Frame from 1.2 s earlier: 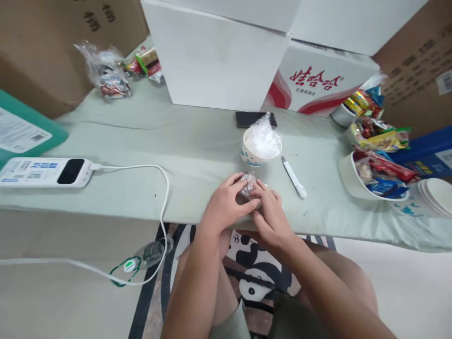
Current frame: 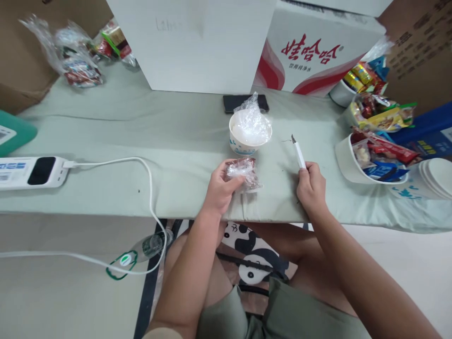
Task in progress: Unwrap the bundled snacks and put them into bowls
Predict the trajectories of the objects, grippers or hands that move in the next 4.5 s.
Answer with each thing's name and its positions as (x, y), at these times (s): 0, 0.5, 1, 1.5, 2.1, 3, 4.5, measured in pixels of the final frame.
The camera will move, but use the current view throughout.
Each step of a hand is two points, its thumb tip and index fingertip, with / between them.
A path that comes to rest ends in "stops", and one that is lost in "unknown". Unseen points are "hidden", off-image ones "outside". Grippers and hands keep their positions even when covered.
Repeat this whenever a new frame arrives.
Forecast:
white utility knife: (300, 157) (256, 180) (290, 197) (307, 182) stops
brown snack packet: (242, 173) (243, 170) (238, 167) (255, 170) (261, 186) (258, 189) (291, 185)
clear plastic wrap sheet: (242, 176) (244, 175) (240, 168) (257, 172) (274, 193) (255, 201) (268, 194)
left hand: (249, 175)/(240, 163) (247, 167)/(247, 161) (235, 160)/(236, 159) (256, 176)/(253, 156) (250, 171)/(247, 175) (242, 168)/(237, 161) (255, 157)/(249, 163)
right hand: (302, 169)/(298, 169) (264, 197)/(256, 191) (294, 205)/(286, 206) (266, 185)/(266, 171) (303, 210)/(295, 213) (259, 217)/(251, 217) (286, 191)/(282, 171)

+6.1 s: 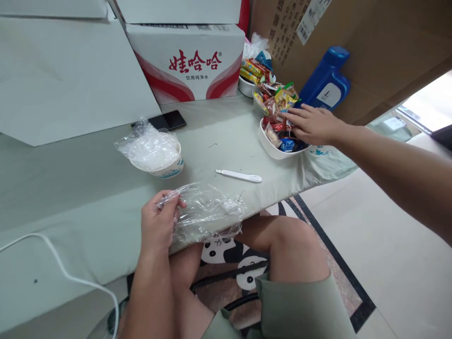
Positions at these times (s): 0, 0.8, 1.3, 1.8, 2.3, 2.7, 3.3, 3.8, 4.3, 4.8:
clear plastic wrap sheet: (208, 213) (192, 228) (205, 225) (202, 233) (221, 233) (219, 230) (205, 227) (219, 212) (215, 208) (204, 209)
left hand: (179, 193)/(178, 197) (160, 212)/(165, 214) (148, 204)/(153, 220) (136, 199)/(140, 214) (174, 219)/(157, 189) (174, 214)/(167, 194) (133, 239)/(129, 193) (177, 210)/(173, 201) (179, 215)/(173, 202) (163, 210)/(156, 203)
right hand: (289, 133)/(280, 114) (218, 189)/(215, 193) (236, 174)/(242, 167) (242, 200)/(249, 194) (256, 198)/(259, 199) (275, 199)/(271, 199) (254, 197)/(263, 197) (277, 195)/(294, 205) (258, 197)/(272, 168) (253, 182)/(253, 184)

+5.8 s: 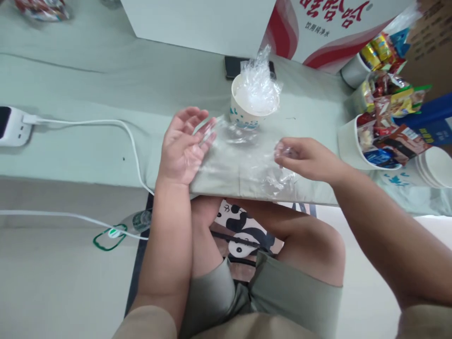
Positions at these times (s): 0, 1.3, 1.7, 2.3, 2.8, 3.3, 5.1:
clear plastic wrap sheet: (247, 160) (287, 198) (286, 208) (274, 172) (273, 184) (272, 178) hidden
left hand: (202, 130)/(202, 120) (283, 193)/(290, 181) (280, 172)/(273, 188) (274, 175)/(272, 145) (265, 174)/(271, 171) (263, 177)/(263, 167) (237, 137)/(242, 146)
right hand: (275, 162)/(278, 162) (309, 191)/(299, 189) (315, 204)/(300, 202) (291, 176)/(292, 173) (286, 178)/(282, 178) (287, 182)/(289, 174) (232, 39)/(246, 81)

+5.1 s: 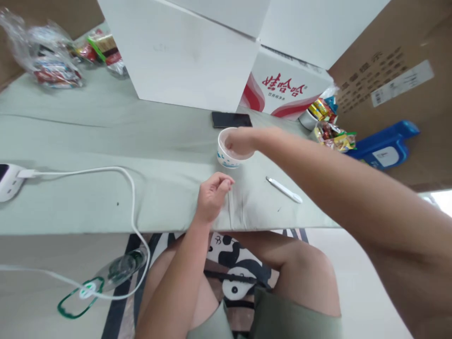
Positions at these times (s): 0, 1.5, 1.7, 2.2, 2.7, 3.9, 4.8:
left hand: (228, 180)/(232, 186) (243, 194)/(235, 198) (239, 184)/(232, 188) (222, 179)/(206, 184) (255, 174)/(243, 179) (176, 153)/(160, 169) (216, 159)/(200, 168)
right hand: (221, 112)/(232, 135) (268, 202)/(277, 215) (269, 203)/(280, 216) (291, 197)/(300, 212) (318, 189)/(322, 185) (259, 156)/(286, 174) (306, 174)/(307, 193)

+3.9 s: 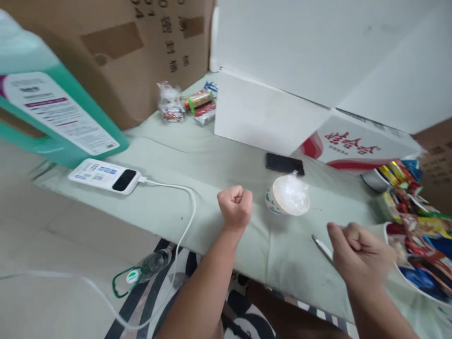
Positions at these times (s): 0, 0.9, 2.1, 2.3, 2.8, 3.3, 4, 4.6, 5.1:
left hand: (245, 195)/(231, 207) (274, 206)/(259, 212) (323, 238)/(311, 235) (315, 241)/(302, 238) (271, 212)/(254, 216) (262, 207)/(252, 202) (253, 191)/(241, 191) (251, 187)/(237, 191) (258, 194)/(242, 197)
right hand: (327, 224)/(358, 258) (378, 256)/(375, 279) (389, 277)/(384, 274) (360, 269)/(356, 266) (390, 271)/(378, 264) (389, 258)/(362, 276) (397, 265)/(380, 289) (383, 259)/(367, 282) (393, 267)/(371, 285)

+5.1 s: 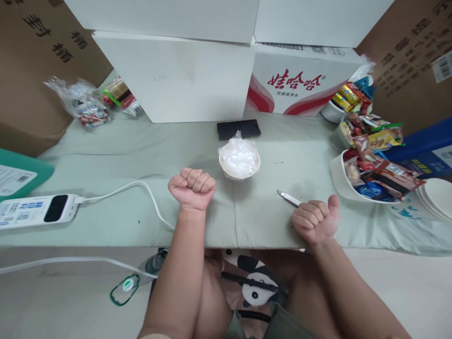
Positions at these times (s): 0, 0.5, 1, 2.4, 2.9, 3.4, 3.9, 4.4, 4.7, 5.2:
pink translucent bowl: hidden hidden hidden (53, 65) (53, 65) (53, 65) (125, 144) (101, 101) (313, 122) (309, 163)
left hand: (190, 176)/(184, 184) (182, 180)/(179, 185) (187, 184)/(184, 186) (169, 189)/(172, 191) (163, 188)/(167, 191) (142, 178)/(143, 193) (141, 179)/(142, 198) (157, 182)/(159, 203) (213, 176)/(206, 192) (243, 168)/(245, 163)
right hand: (336, 195)/(323, 217) (333, 196)/(320, 214) (334, 195)/(320, 213) (311, 199)/(306, 215) (307, 198)/(302, 216) (199, 180)/(218, 191) (160, 151)/(162, 137) (188, 105)/(179, 110) (332, 174)/(339, 169) (319, 186)/(318, 188)

